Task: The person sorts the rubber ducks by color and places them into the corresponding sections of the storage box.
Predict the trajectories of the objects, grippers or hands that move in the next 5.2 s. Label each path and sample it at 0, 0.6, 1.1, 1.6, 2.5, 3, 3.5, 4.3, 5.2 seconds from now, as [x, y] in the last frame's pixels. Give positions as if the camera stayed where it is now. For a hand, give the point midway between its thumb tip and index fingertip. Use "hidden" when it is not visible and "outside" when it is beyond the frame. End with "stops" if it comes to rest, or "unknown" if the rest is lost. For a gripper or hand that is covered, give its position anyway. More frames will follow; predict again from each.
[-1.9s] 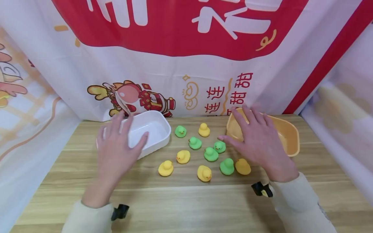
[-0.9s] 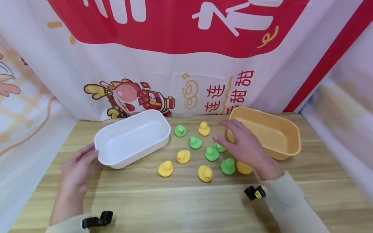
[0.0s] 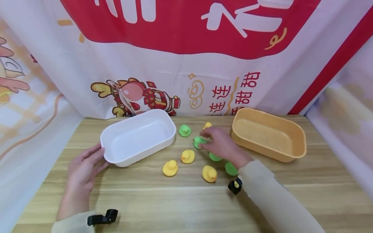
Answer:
green rubber duck: [199, 143] [199, 142] [199, 143] [198, 143] [197, 141] [191, 137] [189, 135] [182, 130] [160, 129]
right hand: [196, 140] [194, 141] [196, 142] [195, 143] [193, 141] [188, 137] [185, 135] [179, 129] [157, 130]

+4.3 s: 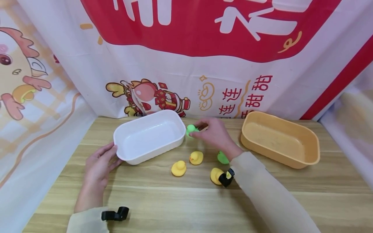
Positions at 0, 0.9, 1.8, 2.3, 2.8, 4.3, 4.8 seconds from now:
green rubber duck: [192, 131] [170, 129] [148, 137] [143, 136] [142, 140] [144, 143] [146, 143]
right hand: [189, 130] [167, 130] [145, 138] [140, 136] [141, 139] [141, 137] [140, 133]

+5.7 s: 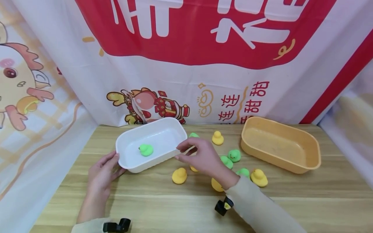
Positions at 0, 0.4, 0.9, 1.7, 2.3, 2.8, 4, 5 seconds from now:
green rubber duck: [227, 162] [227, 162] [227, 162] [227, 162] [227, 162] [225, 162] [224, 164] [220, 156]
right hand: [174, 152] [184, 156] [194, 158] [223, 160] [221, 157] [220, 159] [219, 161] [216, 154]

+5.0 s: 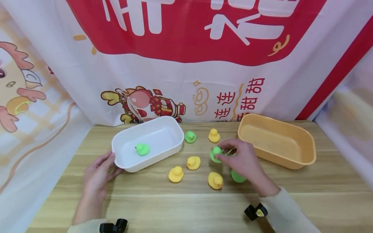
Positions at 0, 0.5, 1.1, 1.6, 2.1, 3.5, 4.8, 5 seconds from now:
green rubber duck: [216, 154] [199, 143] [172, 135] [162, 137] [161, 141] [161, 144] stops
right hand: [212, 152] [196, 140] [168, 133] [158, 134] [156, 137] [156, 138] [211, 149] [218, 150]

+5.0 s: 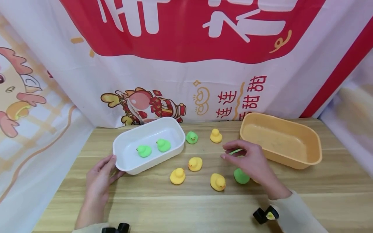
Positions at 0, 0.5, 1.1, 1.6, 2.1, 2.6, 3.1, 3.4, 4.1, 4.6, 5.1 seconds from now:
green rubber duck: [234, 153] [234, 153] [234, 153] [232, 157] [232, 157] [231, 156] [218, 148] [213, 145] [200, 138] [182, 134] [168, 131]
right hand: [219, 151] [230, 148] [228, 151] [227, 155] [226, 157] [226, 155] [212, 147] [208, 145] [195, 138] [177, 134] [164, 130]

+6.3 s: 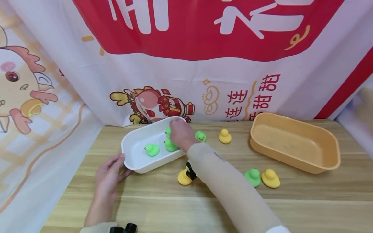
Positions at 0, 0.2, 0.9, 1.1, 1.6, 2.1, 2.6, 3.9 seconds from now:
green rubber duck: [253, 177] [253, 177] [253, 177] [253, 177] [253, 177] [253, 177] [253, 177] [243, 173]
right hand: [168, 131] [168, 129] [192, 129] [204, 132] [218, 141] [239, 154] [249, 167] [237, 168]

